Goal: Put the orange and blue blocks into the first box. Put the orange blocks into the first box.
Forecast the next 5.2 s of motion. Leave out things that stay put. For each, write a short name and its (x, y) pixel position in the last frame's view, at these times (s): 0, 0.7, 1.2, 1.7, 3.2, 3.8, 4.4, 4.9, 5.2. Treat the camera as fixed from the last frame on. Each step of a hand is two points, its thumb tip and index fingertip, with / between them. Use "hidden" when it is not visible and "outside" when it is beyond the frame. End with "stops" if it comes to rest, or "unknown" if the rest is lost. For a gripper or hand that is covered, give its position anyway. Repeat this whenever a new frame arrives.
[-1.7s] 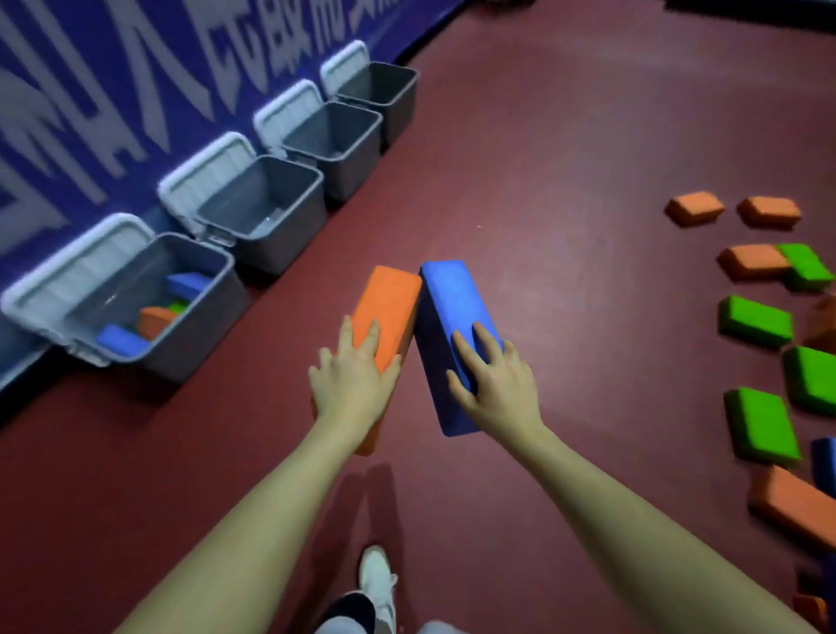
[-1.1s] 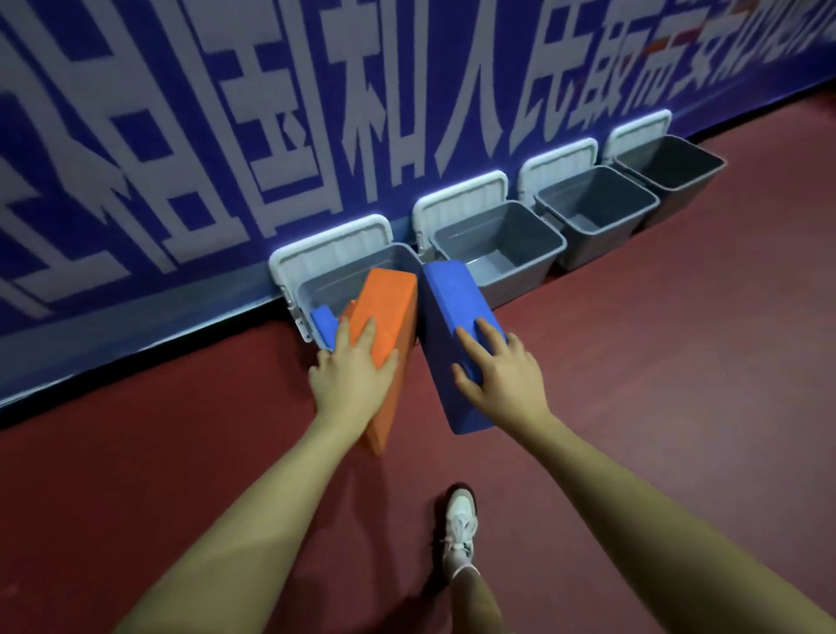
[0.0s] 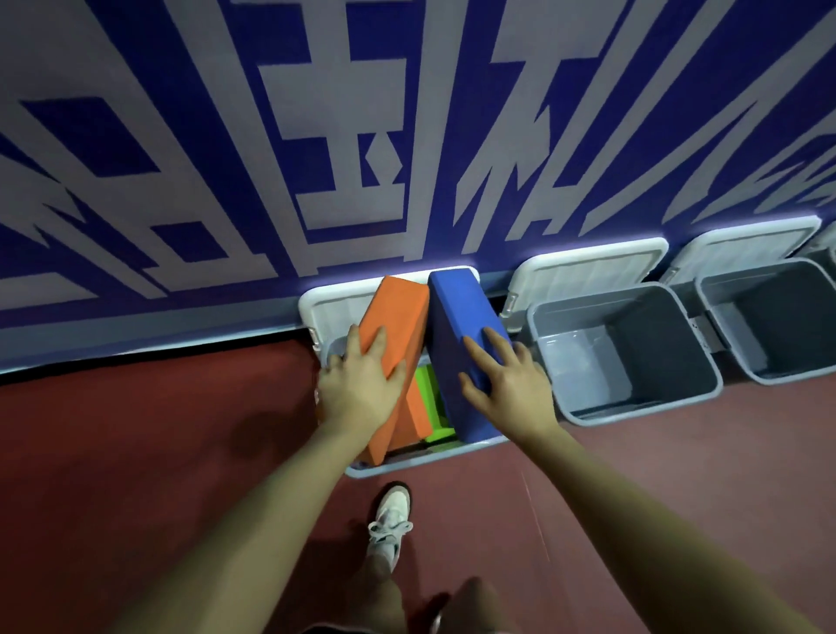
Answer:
orange foam block: (389, 350) (393, 387) (392, 426) (392, 426) hidden hidden hidden hidden hidden
blue foam block: (464, 350) (432, 373) (446, 395) (446, 395) hidden hidden hidden hidden hidden
left hand: (400, 356)/(379, 319) (396, 365)/(381, 346) (409, 330)/(399, 311) (461, 368)/(478, 334) unknown
right hand: (464, 374)/(468, 349) (443, 374)/(445, 350) (460, 344)/(460, 318) (515, 430)/(532, 400) unknown

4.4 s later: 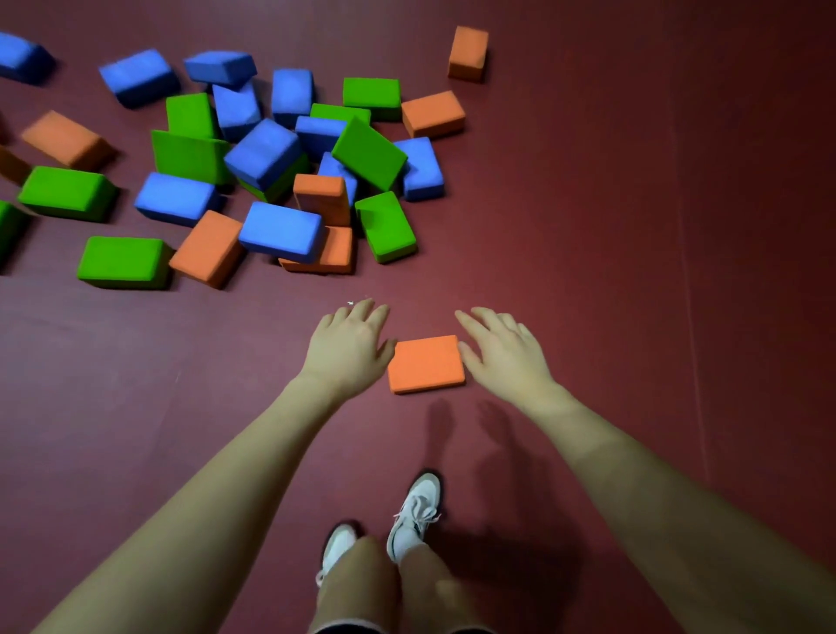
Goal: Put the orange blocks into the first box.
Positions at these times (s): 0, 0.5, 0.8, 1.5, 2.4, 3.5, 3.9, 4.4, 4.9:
orange foam block: (426, 363) (426, 363) (426, 363) (421, 342) (385, 272) (260, 172) (259, 185) (248, 168) (187, 138)
orange foam block: (321, 199) (321, 199) (321, 199) (321, 199) (321, 199) (321, 199) (317, 202) (294, 172) (237, 132)
left hand: (393, 335)/(384, 300) (419, 330)/(412, 313) (423, 363)/(418, 346) (418, 351)/(415, 340) (376, 285)/(380, 262) (270, 174)/(250, 169) (271, 191)/(253, 187) (256, 171)/(239, 168) (196, 126)/(165, 127)
right hand: (460, 344)/(458, 308) (463, 334)/(463, 314) (445, 367)/(448, 347) (434, 354)/(441, 332) (398, 284)/(396, 250) (316, 168)/(307, 154) (317, 201)/(298, 178) (294, 169)/(274, 149) (249, 126)/(218, 104)

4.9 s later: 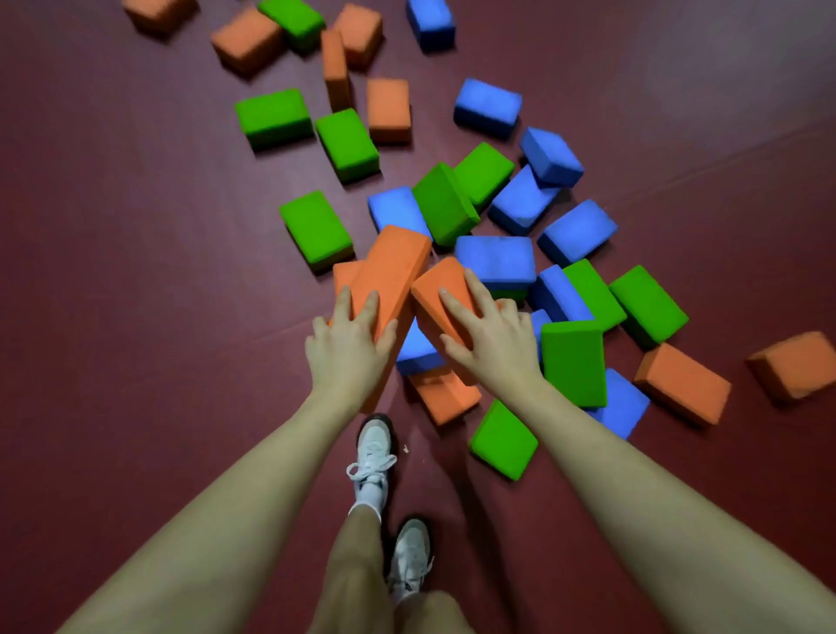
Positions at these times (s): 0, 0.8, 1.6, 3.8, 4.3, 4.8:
orange foam block: (385, 298) outside hidden outside outside outside
orange foam block: (448, 311) outside hidden outside outside outside
left hand: (390, 319)/(369, 286) outside unknown
right hand: (446, 353)/(445, 303) outside unknown

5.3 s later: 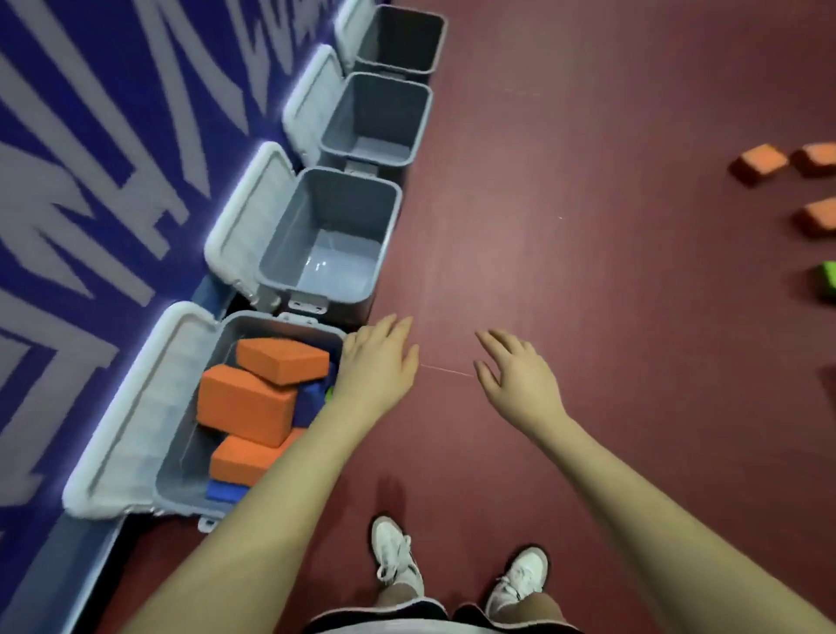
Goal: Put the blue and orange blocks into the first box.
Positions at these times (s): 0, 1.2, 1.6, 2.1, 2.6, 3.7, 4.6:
left hand: (415, 344)/(407, 313) outside outside outside outside outside outside
right hand: (479, 360)/(479, 329) outside outside outside outside outside outside

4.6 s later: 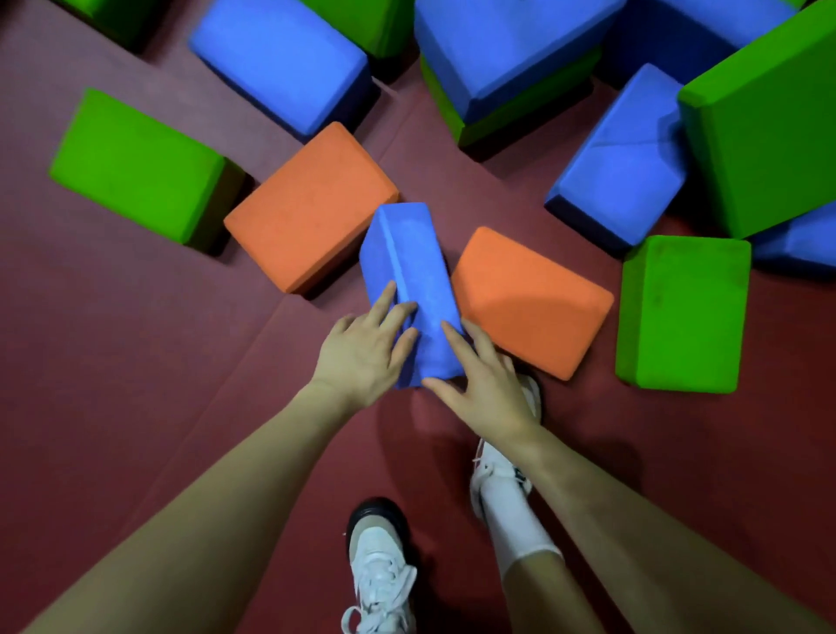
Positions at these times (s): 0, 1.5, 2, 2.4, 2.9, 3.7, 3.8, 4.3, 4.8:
blue foam block: (411, 290) (450, 231) (439, 221) (104, 116) hidden hidden hidden hidden hidden
orange foam block: (530, 301) (549, 249) (551, 246) (525, 156) hidden hidden hidden hidden hidden
left hand: (413, 331)/(409, 308) (479, 259)/(449, 214) (472, 251)/(436, 190) unknown
right hand: (424, 378)/(443, 325) (537, 248)/(548, 192) (544, 283)/(537, 208) unknown

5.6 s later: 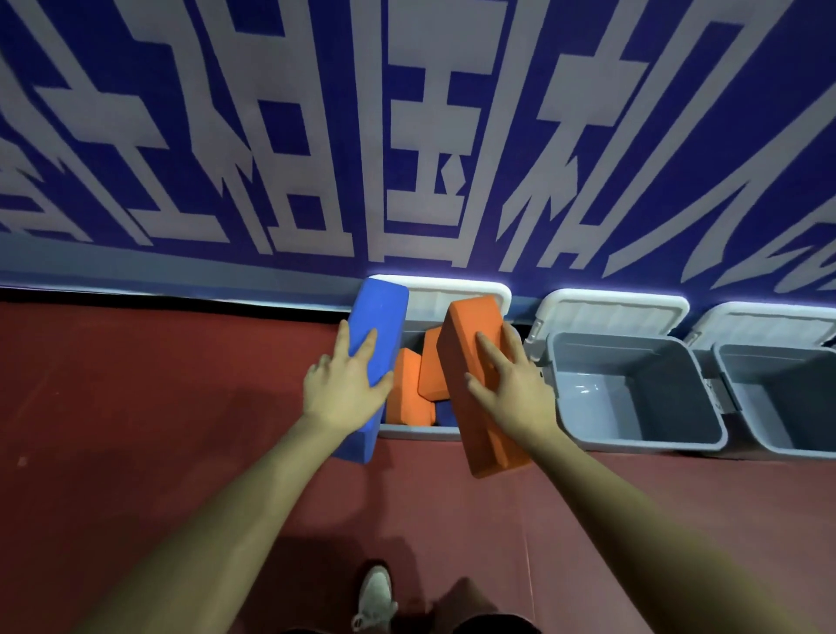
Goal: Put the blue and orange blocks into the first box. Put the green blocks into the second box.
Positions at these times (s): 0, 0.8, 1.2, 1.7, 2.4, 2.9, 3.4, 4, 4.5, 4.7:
blue foam block: (371, 359) (416, 321) (426, 334) (429, 335) (425, 340) (426, 334) (422, 344) (422, 344) hidden hidden
orange foam block: (481, 382) (459, 330) (458, 340) (467, 345) (463, 348) (460, 344) (461, 354) (461, 354) hidden hidden
left hand: (387, 366)/(371, 320) (426, 329)/(414, 309) (437, 347)/(426, 328) (436, 357)/(425, 328) (442, 365)/(427, 334) (433, 345)/(425, 324) (431, 311)/(437, 296) outside unknown
right hand: (466, 372)/(481, 325) (450, 325)/(455, 302) (456, 332)/(466, 315) (473, 341)/(483, 327) (466, 348)/(472, 331) (464, 344)/(472, 327) (468, 342)/(484, 329) outside unknown

